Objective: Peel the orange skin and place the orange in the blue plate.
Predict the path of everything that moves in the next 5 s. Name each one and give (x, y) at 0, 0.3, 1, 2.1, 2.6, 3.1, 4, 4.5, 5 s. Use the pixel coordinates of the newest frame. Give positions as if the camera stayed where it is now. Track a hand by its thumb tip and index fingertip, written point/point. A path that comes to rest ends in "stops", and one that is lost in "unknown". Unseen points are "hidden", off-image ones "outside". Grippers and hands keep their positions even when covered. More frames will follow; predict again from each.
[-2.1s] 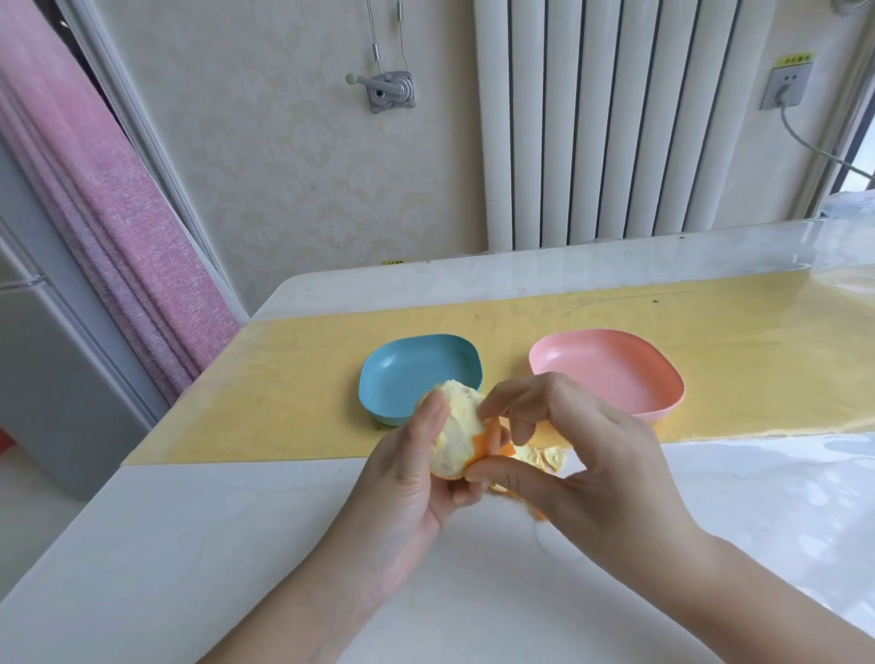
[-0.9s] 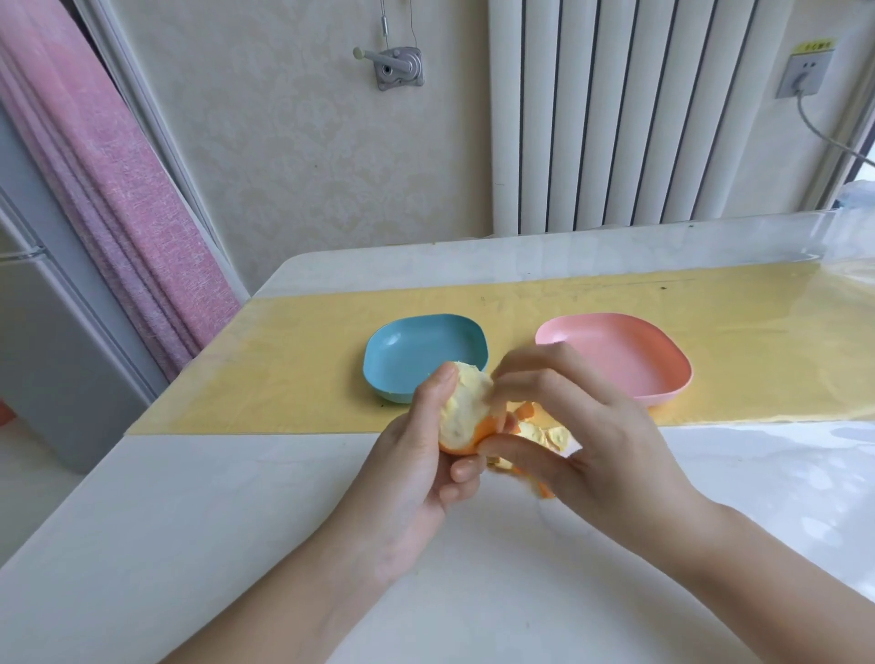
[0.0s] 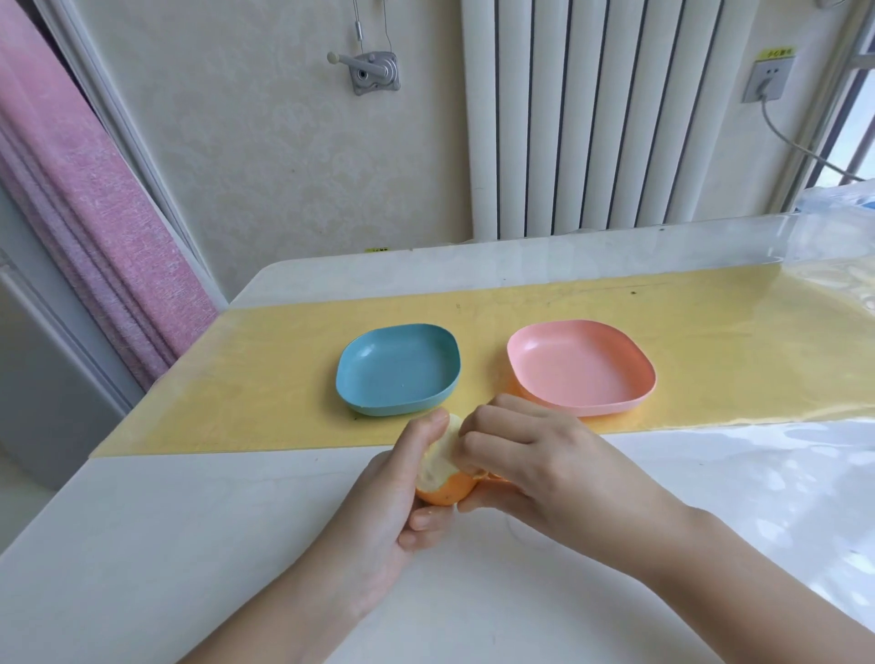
partly peeled orange: (447, 463) (432, 436) (437, 463) (446, 409) (437, 420) (450, 444) (450, 420) (461, 441) (457, 433)
left hand: (453, 415)/(449, 467) (427, 393)/(459, 427) (459, 417)/(455, 461) (453, 416)/(475, 402) (433, 398)/(474, 413) (456, 414)/(472, 447) (476, 447)/(470, 370) (504, 464)/(497, 440) (502, 486)/(484, 386)
right hand: (449, 477)/(466, 468) (455, 455)/(465, 428) (456, 480)/(471, 467) (489, 424)/(474, 410) (453, 463)/(443, 383) (457, 480)/(473, 428) (472, 412)/(455, 382) (491, 420)/(500, 425) (526, 365)/(518, 398)

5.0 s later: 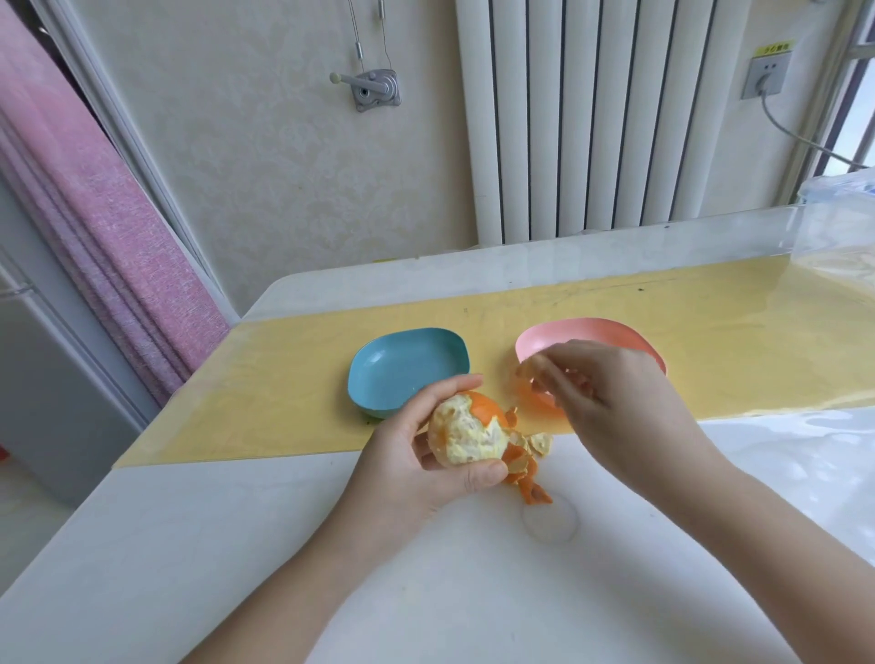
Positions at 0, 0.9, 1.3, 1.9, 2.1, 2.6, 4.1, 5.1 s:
partly peeled orange: (468, 430) (462, 416) (465, 421) (465, 416) (462, 420) (461, 419) (461, 410) (450, 401)
left hand: (514, 481)/(492, 383) (485, 445)/(477, 401) (499, 451)/(493, 400) (501, 457)/(489, 382) (501, 463)/(481, 378) (507, 466)/(478, 388) (484, 443)/(489, 387) (463, 416)/(479, 376)
right hand: (533, 361)/(528, 395) (499, 417)/(482, 400) (507, 417)/(512, 431) (502, 429)/(481, 389) (498, 424)/(485, 401) (505, 413)/(492, 425) (515, 392)/(488, 383) (489, 387)/(478, 346)

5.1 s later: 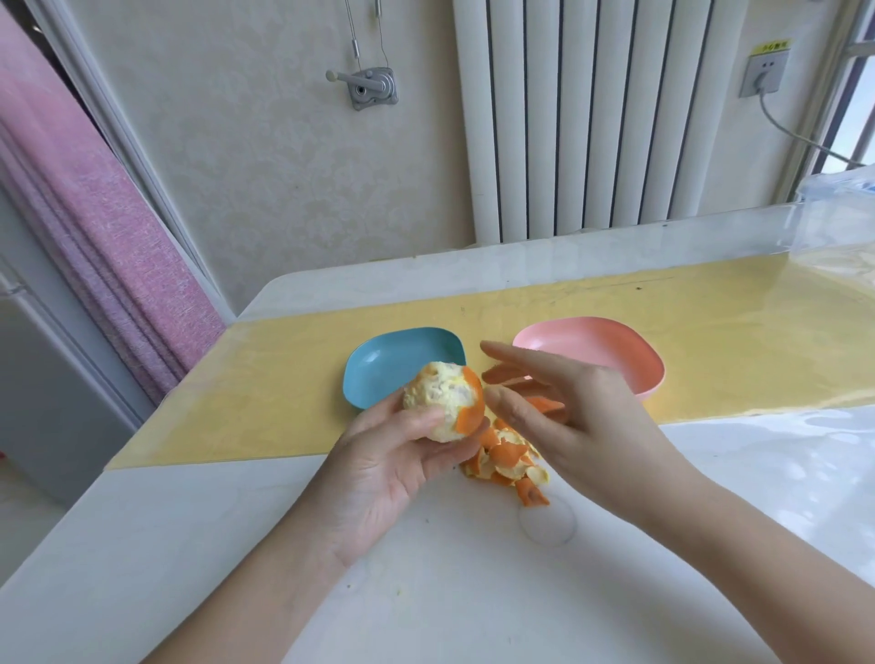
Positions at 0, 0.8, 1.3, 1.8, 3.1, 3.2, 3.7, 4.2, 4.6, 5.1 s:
partly peeled orange: (444, 401) (456, 410) (442, 397) (456, 416) (435, 411) (436, 410) (392, 397) (423, 406) (433, 420) (440, 428)
small piece of orange peel: hidden hidden hidden hidden (495, 402) (497, 401) (557, 369) (492, 380) (492, 405) hidden
left hand: (458, 416)/(474, 376) (482, 454)/(475, 379) (467, 445)/(469, 382) (484, 459)/(484, 396) (427, 433)/(479, 393) (424, 430)/(478, 393) (402, 372)/(483, 366) (428, 403)/(469, 392) (443, 395)/(468, 402) (443, 392)/(474, 409)
right hand: (484, 388)/(473, 345) (494, 407)/(478, 406) (466, 408)/(448, 379) (489, 409)/(465, 403) (498, 408)/(470, 393) (493, 408)/(470, 386) (546, 387)/(559, 363) (480, 401)/(474, 398) (495, 421)/(484, 408) (455, 462)/(443, 392)

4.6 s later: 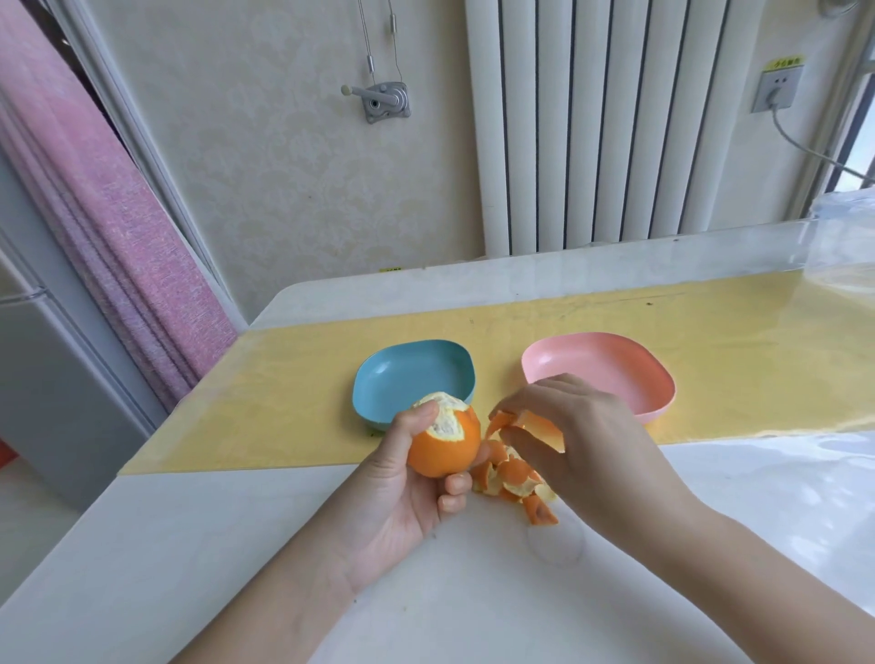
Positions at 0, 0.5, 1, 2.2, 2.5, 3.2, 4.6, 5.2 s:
partly peeled orange: (442, 435) (449, 444) (452, 450) (447, 439) (447, 437) (454, 446) (452, 443) (445, 434)
left hand: (453, 412)/(476, 417) (453, 409)/(483, 425) (458, 415)/(484, 440) (446, 410)/(485, 434) (446, 408)/(488, 428) (455, 417)/(492, 445) (458, 420)/(484, 445) (459, 397)/(472, 416)
right hand: (504, 437)/(493, 424) (464, 479)/(452, 408) (451, 487)/(473, 417) (453, 488)/(480, 411) (452, 483)/(479, 417) (457, 484)/(488, 460) (492, 428)/(497, 435) (505, 399)/(485, 379)

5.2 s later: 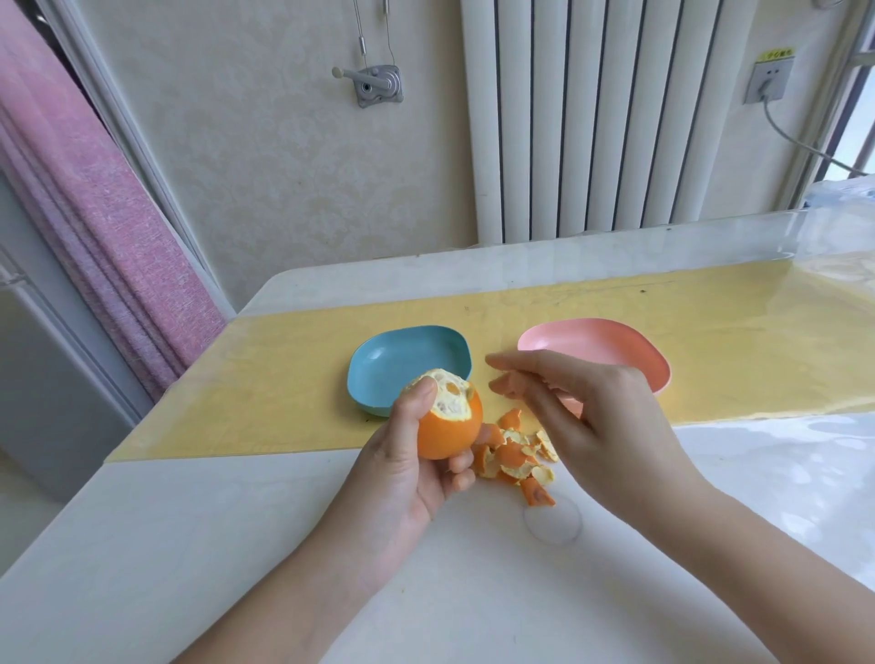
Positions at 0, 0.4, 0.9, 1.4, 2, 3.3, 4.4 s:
partly peeled orange: (444, 415) (447, 423) (470, 449) (470, 451) (448, 410) (443, 418) (441, 420)
left hand: (459, 378)/(470, 398) (460, 382)/(480, 402) (481, 415)/(501, 442) (469, 410)/(512, 456) (448, 389)/(493, 390) (446, 395)/(486, 406) (451, 386)/(481, 420)
right hand: (505, 380)/(485, 360) (468, 452)/(476, 406) (488, 487)/(506, 462) (487, 457)/(523, 440) (508, 374)/(503, 403) (467, 443)/(486, 398) (464, 441)/(500, 427)

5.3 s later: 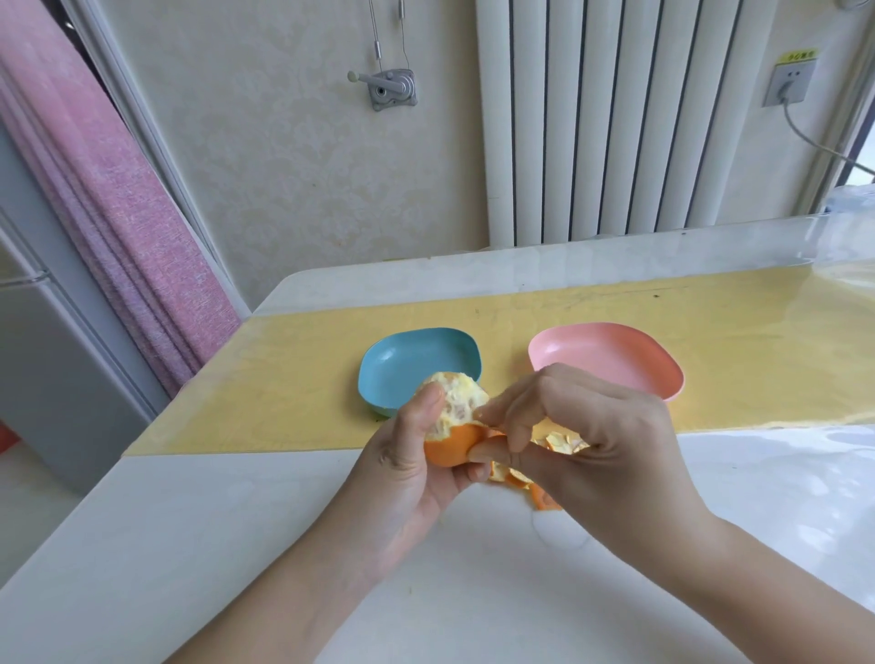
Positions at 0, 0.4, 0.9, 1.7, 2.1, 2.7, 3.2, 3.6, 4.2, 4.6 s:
left hand: (462, 385)/(489, 403) (434, 367)/(488, 403) (427, 375)/(493, 383) (472, 391)/(495, 415) (472, 386)/(505, 408) (459, 396)/(492, 396) (450, 391)/(487, 402) (439, 384)/(479, 399) (450, 383)/(490, 396) (453, 385)/(487, 387)
right hand: (492, 444)/(515, 445) (493, 427)/(505, 449) (543, 351)/(530, 353) (467, 462)/(508, 428) (465, 458)/(503, 426) (467, 444)/(474, 415) (474, 445)/(482, 436) (473, 422)/(484, 422) (476, 452)/(498, 431) (484, 450)/(514, 449)

